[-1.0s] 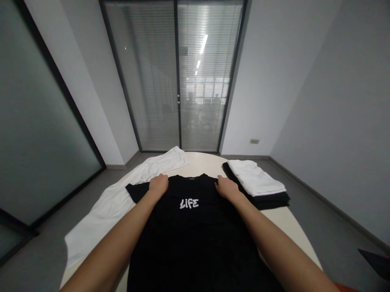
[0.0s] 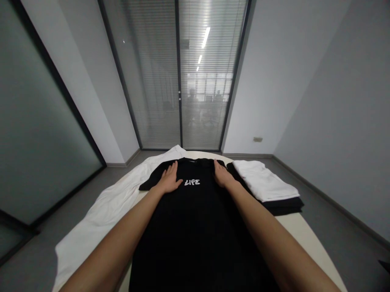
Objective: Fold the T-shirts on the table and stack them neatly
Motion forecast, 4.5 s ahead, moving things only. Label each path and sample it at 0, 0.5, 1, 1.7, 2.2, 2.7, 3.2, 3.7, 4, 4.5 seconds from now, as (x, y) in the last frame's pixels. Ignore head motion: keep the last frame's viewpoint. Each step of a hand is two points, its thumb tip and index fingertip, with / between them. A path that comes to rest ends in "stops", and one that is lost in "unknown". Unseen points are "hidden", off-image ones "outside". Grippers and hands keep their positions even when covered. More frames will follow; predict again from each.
black T-shirt with LIFE print: (194, 217) (194, 218) (196, 222) (196, 219) (195, 218) (196, 222) (196, 224) (195, 223) (196, 226) (194, 228)
left hand: (181, 180)/(177, 162) (191, 203)/(184, 191) (202, 217)/(200, 202) (212, 277)/(225, 256) (214, 255)/(210, 252) outside outside outside outside (182, 217)/(183, 214)
right hand: (218, 174)/(214, 159) (213, 183)/(214, 169) (232, 203)/(230, 197) (232, 202)/(230, 191) (233, 207)/(228, 193) (233, 208)/(233, 200) (244, 218)/(244, 215) (248, 228)/(250, 221) (256, 243)/(260, 237) (204, 197)/(209, 197)

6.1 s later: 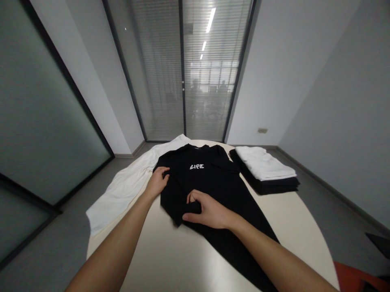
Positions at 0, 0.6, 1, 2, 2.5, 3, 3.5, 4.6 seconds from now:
black T-shirt with LIFE print: (202, 197) (205, 197) (195, 201) (197, 202) (195, 205) (194, 207) (193, 205) (191, 205)
left hand: (168, 174)/(170, 169) (167, 176)/(170, 170) (163, 176)/(164, 170) (163, 176)/(163, 174) (170, 173)/(169, 165) (165, 165)/(163, 164) (153, 156)/(155, 151) (152, 148)/(148, 139)
right hand: (184, 218)/(191, 208) (197, 189)/(201, 190) (191, 242)/(174, 230) (178, 273)/(161, 239) outside/(141, 280) (181, 224)/(175, 216) (190, 206)/(187, 192) (191, 207)/(187, 189)

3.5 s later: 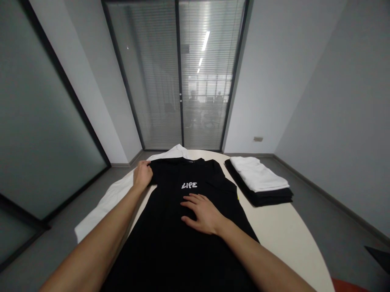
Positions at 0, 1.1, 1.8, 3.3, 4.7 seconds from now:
left hand: (148, 167)/(150, 162) (147, 160)/(143, 150) (189, 187)/(185, 178) stops
right hand: (183, 220)/(181, 204) (184, 221)/(181, 202) (211, 185)/(209, 175) (213, 177)/(216, 171) (220, 166)/(218, 164)

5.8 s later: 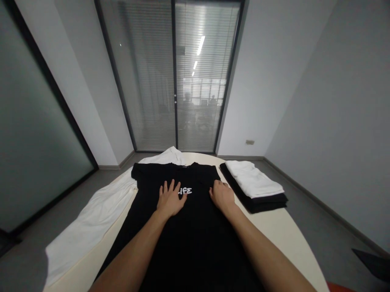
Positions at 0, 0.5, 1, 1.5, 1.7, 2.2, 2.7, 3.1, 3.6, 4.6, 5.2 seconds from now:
right hand: (212, 188)/(215, 187) (204, 190)/(207, 183) (209, 184)/(209, 185) (205, 185)/(204, 184) (209, 178)/(207, 177) (206, 182)/(204, 182) (195, 189)/(201, 181) (196, 181)/(198, 181) (199, 181)/(200, 177) (217, 180)/(223, 180) (221, 191)/(223, 190)

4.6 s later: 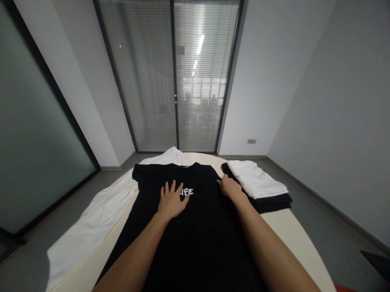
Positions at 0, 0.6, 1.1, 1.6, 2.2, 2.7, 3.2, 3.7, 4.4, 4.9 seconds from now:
black T-shirt with LIFE print: (185, 226) (186, 226) (188, 230) (186, 232) (185, 232) (181, 231) (181, 232) (179, 234) (178, 228) (178, 224)
left hand: (188, 195)/(182, 183) (197, 203)/(199, 188) outside/(250, 253) outside (219, 234)/(220, 216) (194, 205)/(197, 193) (210, 220)/(215, 219) (204, 218)/(210, 212) (202, 220)/(208, 211) (201, 218)/(202, 203)
right hand: (219, 181)/(225, 181) (223, 191)/(226, 190) (228, 191)/(227, 187) (227, 191)/(224, 184) (220, 186)/(221, 179) (205, 201)/(201, 195) (210, 206)/(208, 202) (210, 212)/(205, 209) (217, 184)/(213, 179) (210, 168)/(209, 169)

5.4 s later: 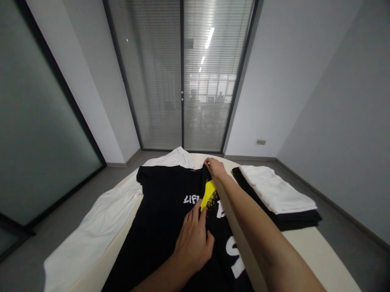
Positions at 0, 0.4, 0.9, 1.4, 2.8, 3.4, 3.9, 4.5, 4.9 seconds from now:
black T-shirt with LIFE print: (183, 234) (183, 234) (184, 232) (184, 232) (180, 244) (185, 235) (190, 228) (192, 244) (193, 245)
left hand: (205, 232)/(208, 209) (209, 225)/(208, 209) (208, 224)/(206, 207) (207, 223)/(202, 206) (155, 182)/(151, 175) (163, 169)/(159, 157) (186, 189)/(187, 177) outside outside
right hand: (206, 163)/(205, 164) (212, 169)/(208, 167) (211, 162)/(210, 163) (207, 164)/(205, 162) (211, 186)/(209, 181) (218, 177)/(216, 173) (215, 182)/(216, 176) (227, 211)/(221, 204) (221, 226)/(215, 222)

